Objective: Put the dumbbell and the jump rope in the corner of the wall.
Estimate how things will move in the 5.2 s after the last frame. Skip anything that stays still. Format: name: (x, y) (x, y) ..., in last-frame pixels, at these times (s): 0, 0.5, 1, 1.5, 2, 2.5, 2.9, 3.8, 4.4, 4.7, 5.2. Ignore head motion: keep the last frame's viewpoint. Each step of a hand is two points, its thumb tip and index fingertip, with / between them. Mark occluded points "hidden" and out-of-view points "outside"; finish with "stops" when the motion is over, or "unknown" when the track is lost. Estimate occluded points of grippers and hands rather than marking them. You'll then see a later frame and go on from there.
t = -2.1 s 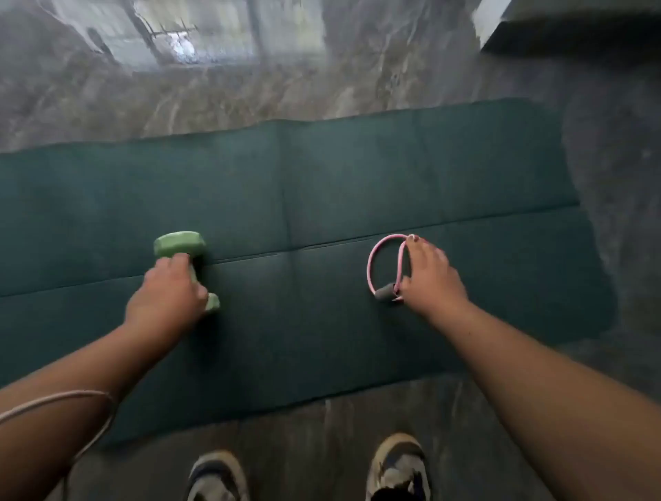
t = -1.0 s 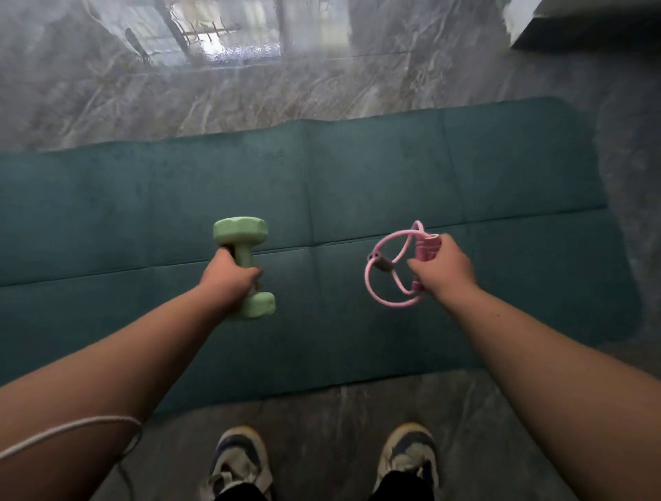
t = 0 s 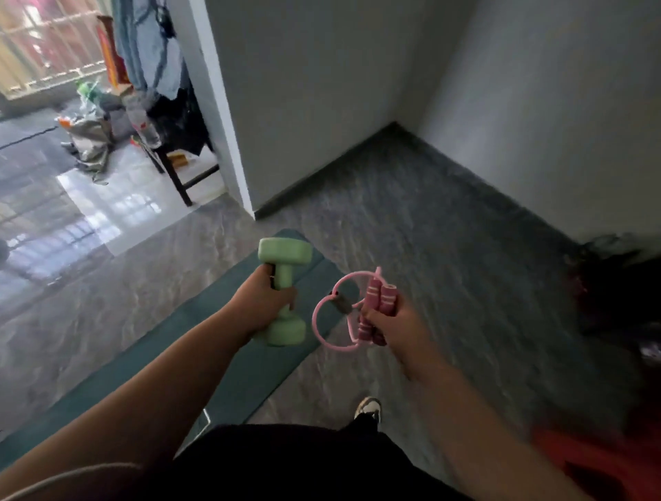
green dumbbell: (283, 289) (503, 241) (527, 159) (544, 104) (538, 95) (502, 122) (462, 172) (455, 184) (454, 183) stops
pink jump rope: (357, 310) (591, 278) (593, 186) (604, 119) (592, 106) (530, 137) (483, 179) (480, 199) stops
left hand: (298, 293)/(290, 278) (513, 246)/(511, 237) (537, 163)/(532, 158) (552, 106)/(549, 101) (544, 96)/(540, 92) (506, 125)/(502, 122) (466, 174)/(463, 171) (459, 186)/(455, 183) (458, 184)/(452, 182) (458, 175)/(451, 179) (460, 178)/(451, 182)
right hand: (364, 314)/(364, 304) (595, 280)/(606, 270) (599, 187)/(604, 183) (614, 116)/(613, 116) (594, 106)/(599, 99) (534, 134)/(535, 135) (485, 178)/(487, 175) (486, 196)/(488, 198) stops

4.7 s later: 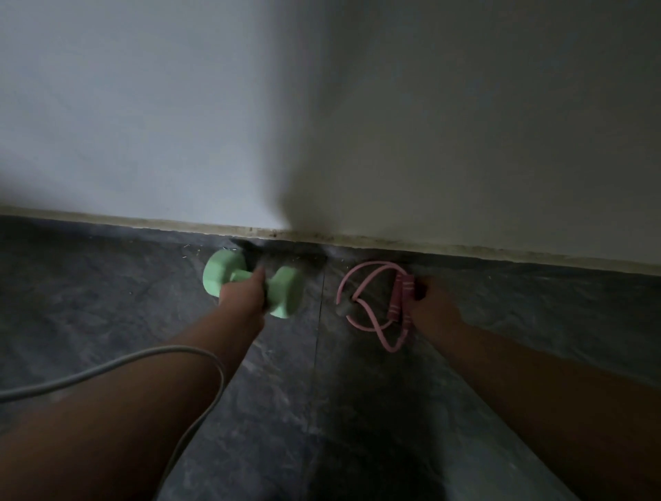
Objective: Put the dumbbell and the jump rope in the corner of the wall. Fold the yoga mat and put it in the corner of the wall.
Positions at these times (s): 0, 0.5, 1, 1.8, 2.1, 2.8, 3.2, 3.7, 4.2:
left hand: (264, 266)/(254, 281) (278, 266)/(264, 284) (249, 336)/(259, 320) unknown
right hand: (405, 285)/(405, 285) (406, 283)/(408, 284) (421, 303)/(418, 298) unknown

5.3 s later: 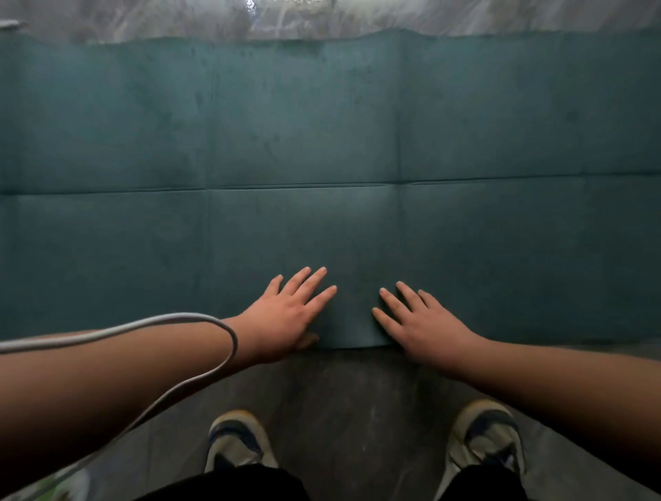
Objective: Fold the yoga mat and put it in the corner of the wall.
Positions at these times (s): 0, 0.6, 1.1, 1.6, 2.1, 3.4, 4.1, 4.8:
green and teal yoga mat: (305, 186) (307, 184) (272, 133) (286, 134) (304, 146) (343, 148) (378, 178) (400, 170)
left hand: (320, 333)/(334, 282) (287, 237)/(306, 200) (287, 64)/outside (313, 155)/(316, 111) (300, 167)/(301, 134) (442, 177)/(488, 139) (489, 235)/(511, 200) (499, 220)/(534, 181)
right hand: (403, 337)/(379, 304) (412, 218)/(382, 186) (378, 175)/(368, 100) (375, 169)/(375, 125) (390, 173)/(391, 139) (547, 174)/(537, 130) (607, 235)/(614, 212) outside

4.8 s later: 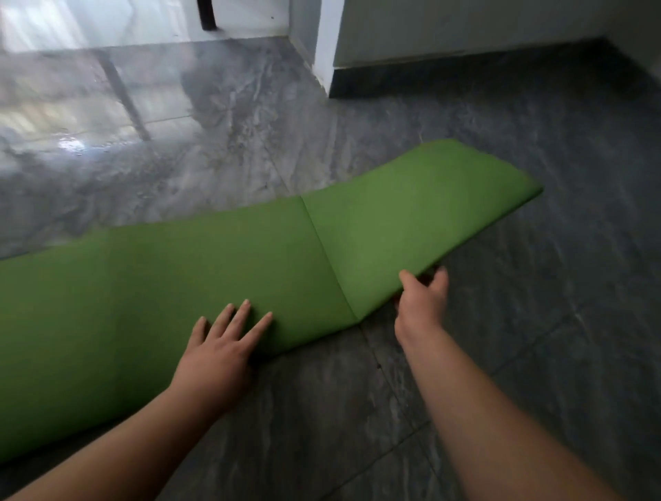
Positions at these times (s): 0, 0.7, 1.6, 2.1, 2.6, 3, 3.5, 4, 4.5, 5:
green and teal yoga mat: (212, 294) outside outside outside (39, 369) (0, 372) outside outside outside outside
left hand: (258, 355)/(272, 304) (116, 411)/(116, 348) outside/(22, 357) (70, 391)/(59, 303) (189, 371)/(170, 302) (75, 272)/(107, 237) outside outside outside outside
right hand: (399, 273)/(420, 261) (302, 352)/(289, 315) (188, 380)/(144, 324) (154, 334)/(168, 256) (217, 349)/(210, 314) (246, 259)/(199, 247) outside outside outside (64, 487)/(58, 404)

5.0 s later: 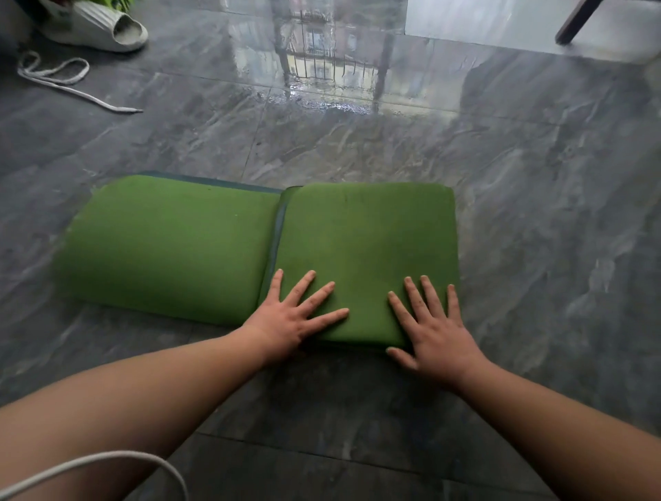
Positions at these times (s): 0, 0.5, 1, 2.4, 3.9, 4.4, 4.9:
green and teal yoga mat: (277, 258) (276, 252) (276, 257) (271, 262) (420, 196) (368, 255) (378, 227)
left hand: (309, 329)/(346, 305) (292, 340)/(321, 280) (297, 334)/(302, 271) (165, 319)/(166, 273) (406, 231)/(418, 181) (325, 251)/(410, 132) (366, 213)/(413, 117)
right hand: (391, 350)/(395, 296) (406, 368)/(402, 296) (406, 340)/(391, 291) (305, 323)/(284, 281) (451, 233)/(527, 161) (473, 296)/(478, 223) (462, 295)/(572, 44)

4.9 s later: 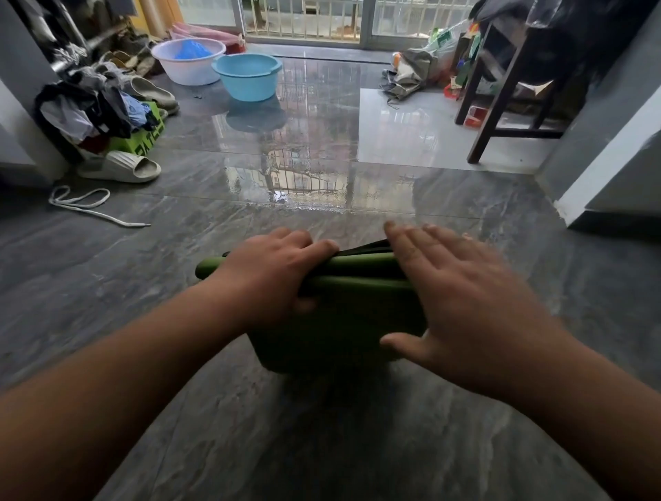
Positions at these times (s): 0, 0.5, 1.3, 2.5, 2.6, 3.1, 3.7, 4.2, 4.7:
green and teal yoga mat: (325, 300) (322, 255) (321, 355) (325, 365) (326, 366) (325, 367) (325, 367) (325, 364) (327, 359)
left hand: (322, 292)/(344, 232) (323, 275)/(335, 237) (302, 424)/(305, 391) (300, 313)/(296, 287) (301, 314)/(297, 289) (284, 320)/(269, 292) (277, 352)/(261, 319) (277, 398)/(261, 371) (264, 374)/(251, 379)
right hand: (376, 337)/(393, 209) (376, 280)/(372, 244) (349, 429)/(354, 413) (351, 316)/(361, 287) (344, 310)/(357, 281) (357, 320)/(375, 290) (371, 352)/(386, 319) (372, 393)/(389, 355) (380, 369)/(397, 364)

